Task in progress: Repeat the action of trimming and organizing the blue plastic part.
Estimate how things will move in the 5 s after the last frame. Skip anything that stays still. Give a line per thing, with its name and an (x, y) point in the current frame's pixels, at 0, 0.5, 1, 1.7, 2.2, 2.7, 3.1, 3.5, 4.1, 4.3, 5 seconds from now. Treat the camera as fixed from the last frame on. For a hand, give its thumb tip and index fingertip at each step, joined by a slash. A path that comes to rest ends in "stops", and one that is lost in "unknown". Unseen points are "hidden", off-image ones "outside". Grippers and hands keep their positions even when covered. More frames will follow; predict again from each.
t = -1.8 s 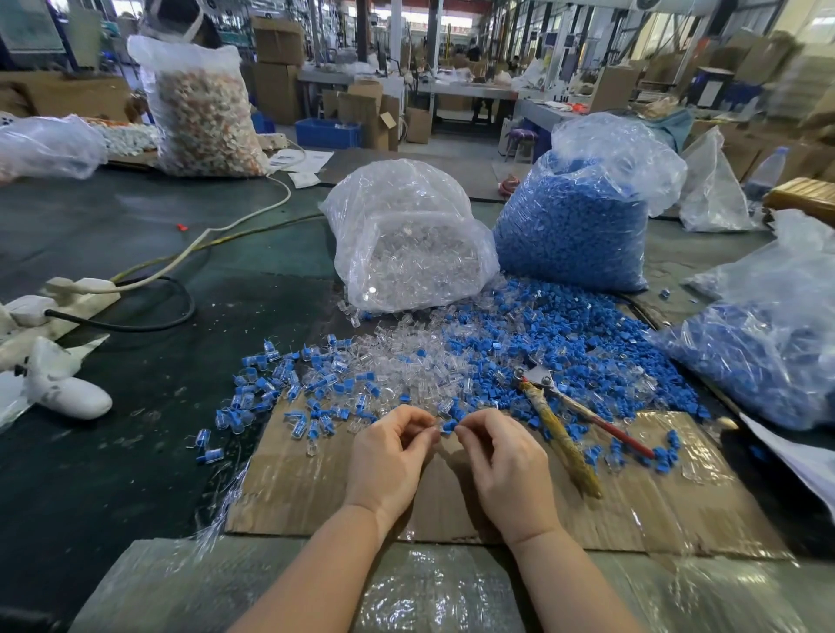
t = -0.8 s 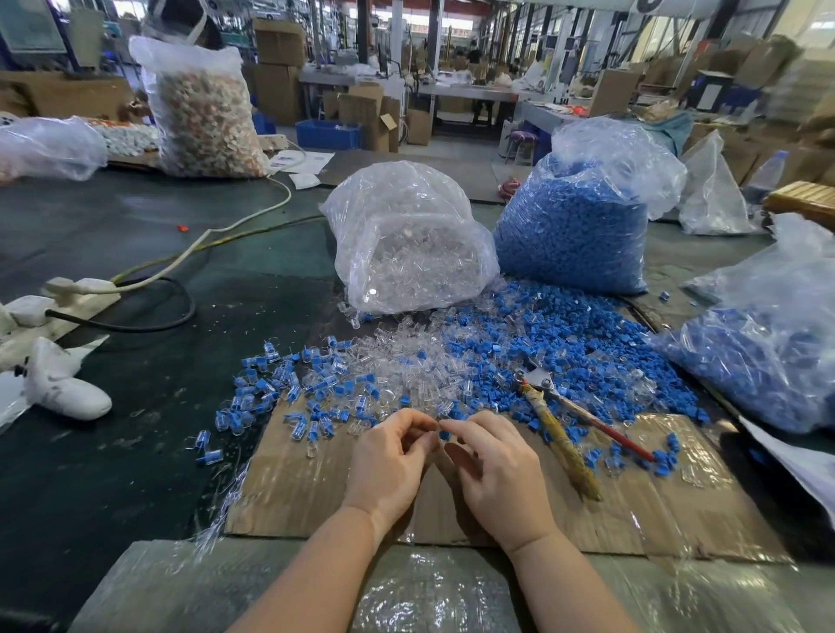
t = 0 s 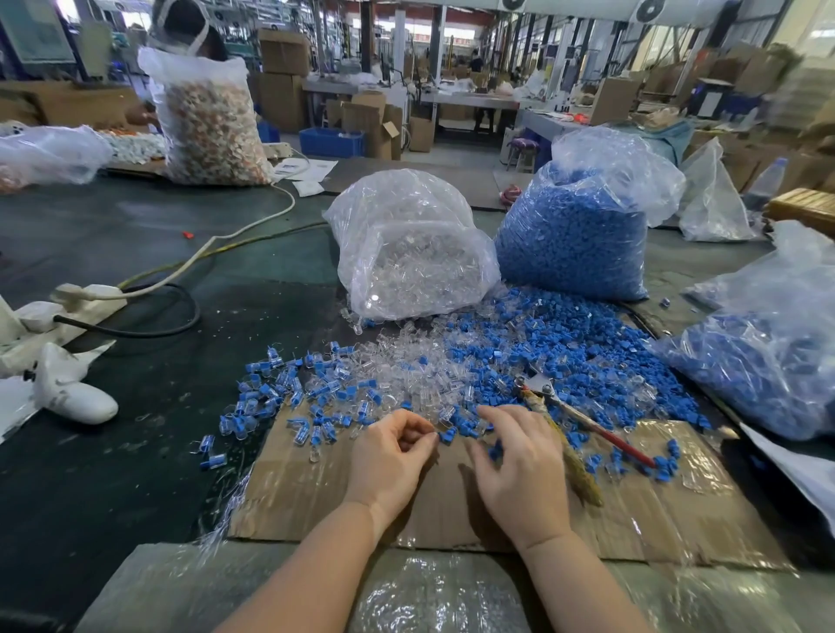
pliers with yellow and red handles: (560, 418) (563, 420) (544, 389) (465, 407) (466, 408) (467, 413) (494, 401) (553, 419) (561, 419) stops
small blue and clear plastic part: (434, 433) (436, 414) (432, 386) (415, 366) (415, 367) (416, 372) (347, 374) (284, 376) hidden hidden hidden
left hand: (436, 435)/(437, 431) (436, 415)/(435, 412) (430, 385)/(432, 382) (406, 367)/(409, 366) (405, 372)/(409, 371) (406, 375)/(410, 373) (367, 379)/(371, 372) (280, 385)/(271, 360) (430, 414)/(437, 397) (452, 431)/(457, 403) (456, 435)/(462, 419)
right hand: (469, 442)/(480, 414) (547, 426)/(591, 409) (534, 388)/(553, 408) (480, 452)/(468, 432) (489, 460)/(465, 439) (480, 454)/(460, 441) (484, 447)/(478, 402) (528, 427)/(566, 388) (490, 426)/(497, 412) (473, 431)/(473, 410) (476, 452)/(468, 436)

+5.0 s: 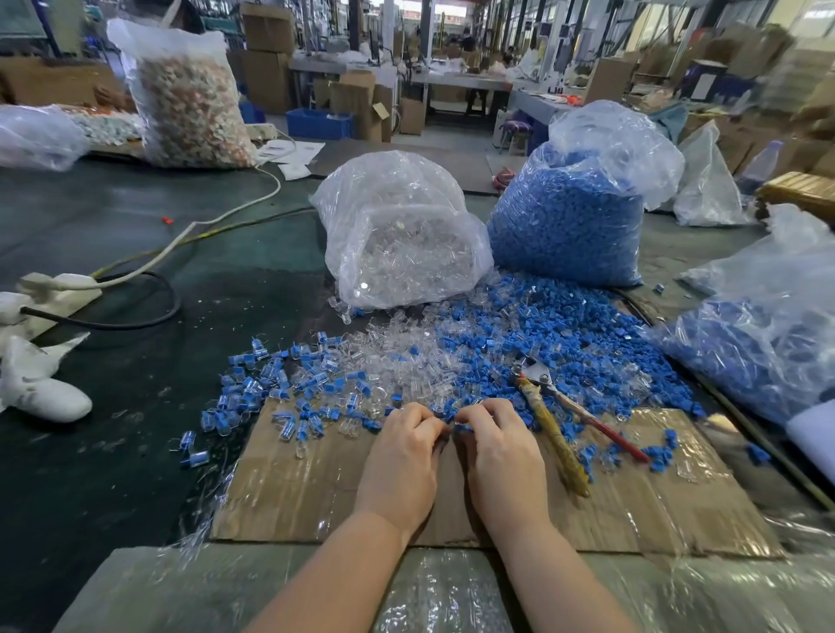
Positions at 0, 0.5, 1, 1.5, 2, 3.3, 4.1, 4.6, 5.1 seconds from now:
small blue and clear plastic part: hidden hidden hidden hidden hidden hidden (470, 421) (455, 430) (446, 430)
left hand: (448, 428)/(454, 411) (443, 431)/(445, 401) (455, 437)/(459, 408) (439, 430)/(445, 413) (437, 432)/(441, 416) (443, 435)/(439, 423) (437, 430)/(446, 427) (433, 431)/(442, 419) (428, 431)/(438, 426)
right hand: (469, 445)/(460, 429) (474, 433)/(461, 400) (461, 443)/(455, 436) (476, 438)/(467, 418) (469, 431)/(465, 428) (478, 432)/(467, 419) (474, 428)/(472, 418) (458, 436)/(461, 430) (453, 435)/(453, 430)

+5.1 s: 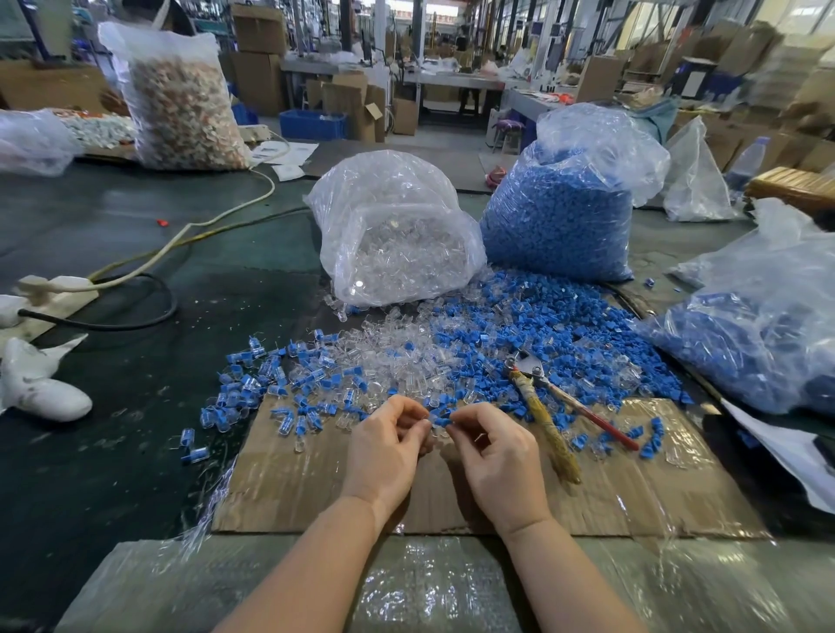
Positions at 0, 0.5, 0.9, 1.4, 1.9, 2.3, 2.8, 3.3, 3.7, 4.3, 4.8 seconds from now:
pliers with yellow and red handles: (547, 402) (547, 402) (547, 402) (547, 402) (546, 400) (530, 385) (450, 397) (450, 405) (446, 411) (531, 402) (533, 400)
small blue and clear plastic part: (441, 422) (443, 427) (439, 425) (436, 424) (432, 418) (422, 393) (402, 355) (402, 359) (400, 367) (223, 386) (174, 389)
left hand: (423, 423)/(433, 418) (436, 432)/(442, 428) (429, 428)/(435, 410) (434, 426)/(439, 420) (428, 424)/(433, 417) (419, 398)/(421, 391) (397, 364)/(397, 356) (395, 364)/(397, 358) (391, 373)/(393, 365) (231, 385)/(219, 371) (383, 397)/(387, 378)
right hand: (448, 427)/(448, 421) (443, 438)/(450, 430) (444, 433)/(448, 419) (438, 437)/(437, 422) (524, 409)/(578, 381) (521, 390)/(548, 392) (455, 423)/(453, 428) (475, 464)/(450, 443) (465, 464)/(440, 447) (510, 415)/(549, 371) (513, 407)/(550, 371)

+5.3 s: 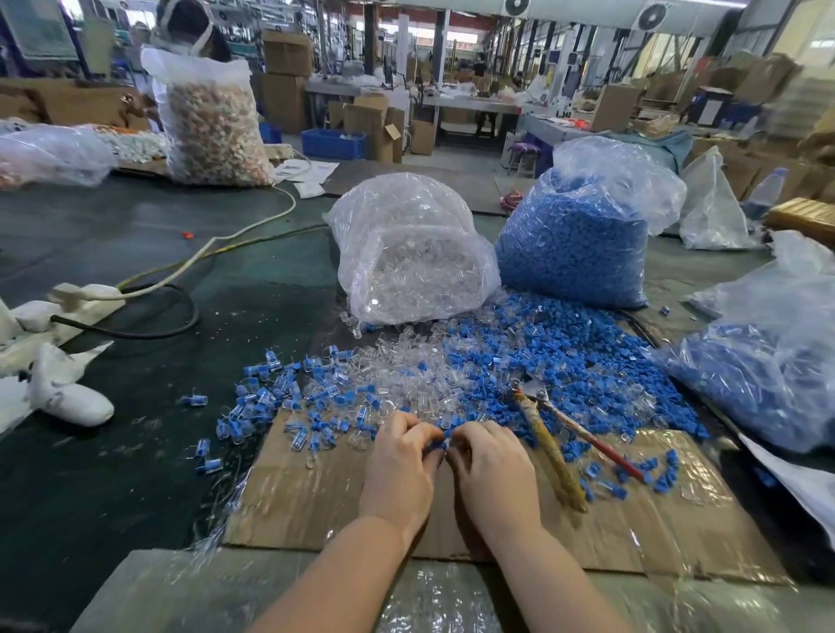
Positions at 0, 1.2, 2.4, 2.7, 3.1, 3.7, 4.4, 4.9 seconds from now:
small blue and clear plastic part: hidden hidden (449, 443) (446, 446) (444, 442) (444, 446) (437, 446) (431, 432)
left hand: (442, 439)/(441, 419) (433, 444)/(438, 444) (433, 443)/(446, 432) (438, 447)/(450, 438) (437, 446)/(451, 435) (438, 443)/(451, 437) (435, 445)/(442, 436) (426, 437)/(433, 429)
right hand: (449, 434)/(450, 434) (498, 455)/(493, 430) (454, 451)/(454, 444) (447, 456)/(453, 455) (446, 456)/(447, 434) (443, 459)/(437, 437) (537, 418)/(581, 398) (541, 427)/(574, 425)

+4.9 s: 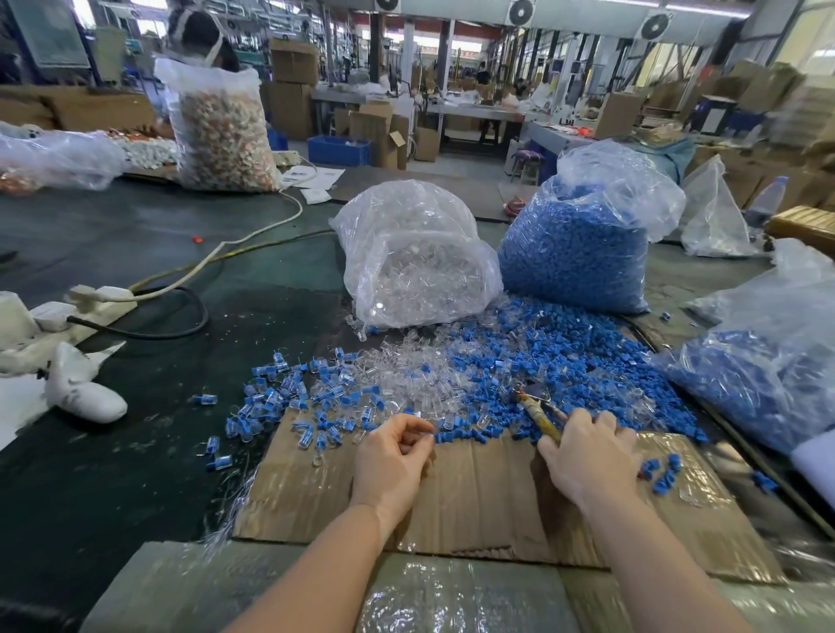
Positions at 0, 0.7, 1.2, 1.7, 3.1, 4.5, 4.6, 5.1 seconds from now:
pliers with yellow and red handles: (549, 426) (457, 421) (459, 426) (461, 427) (549, 425) stops
small blue and clear plastic part: (434, 432) (415, 385) (414, 383) (416, 384) hidden hidden hidden hidden
left hand: (429, 437)/(436, 429) (407, 387)/(411, 378) (404, 387)/(408, 379) (407, 390)/(414, 382) (407, 405)/(412, 390) (438, 426)/(442, 419) (438, 426)/(442, 422) (432, 429)/(431, 400)
right hand: (542, 429)/(574, 427) (461, 447)/(460, 448) (478, 477)/(462, 457) (480, 476)/(468, 460) (497, 423)/(500, 397) (472, 434)/(472, 433) (469, 434)/(471, 436) (476, 432)/(467, 427)

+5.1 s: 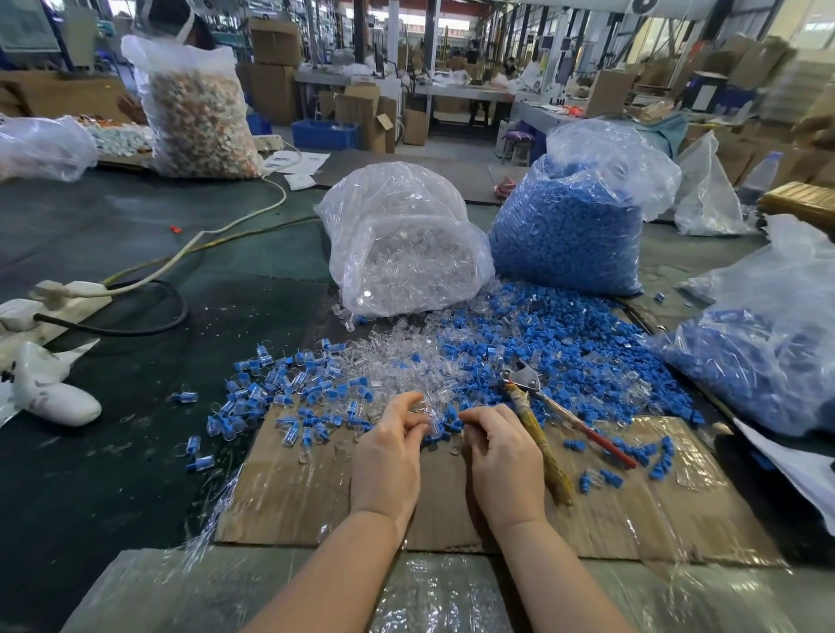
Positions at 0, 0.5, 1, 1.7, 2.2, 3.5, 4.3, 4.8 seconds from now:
pliers with yellow and red handles: (541, 416) (541, 416) (541, 416) (541, 416) (541, 416) (540, 413) (455, 414) (455, 410)
small blue and clear plastic part: hidden hidden (455, 423) (444, 428) (441, 428) (433, 422) (408, 375) (405, 370)
left hand: (423, 421)/(422, 391) (427, 417)/(435, 414) (424, 423)/(431, 398) (437, 423)/(444, 419) (429, 419)/(442, 420) (429, 423)/(435, 418) (398, 378)/(404, 375) (395, 374)/(401, 371)
right hand: (468, 423)/(459, 417) (465, 425)/(459, 419) (456, 427)/(455, 423) (449, 431)/(457, 440) (438, 433)/(448, 428) (527, 421)/(571, 391) (456, 408)/(464, 440) (453, 406)/(456, 433)

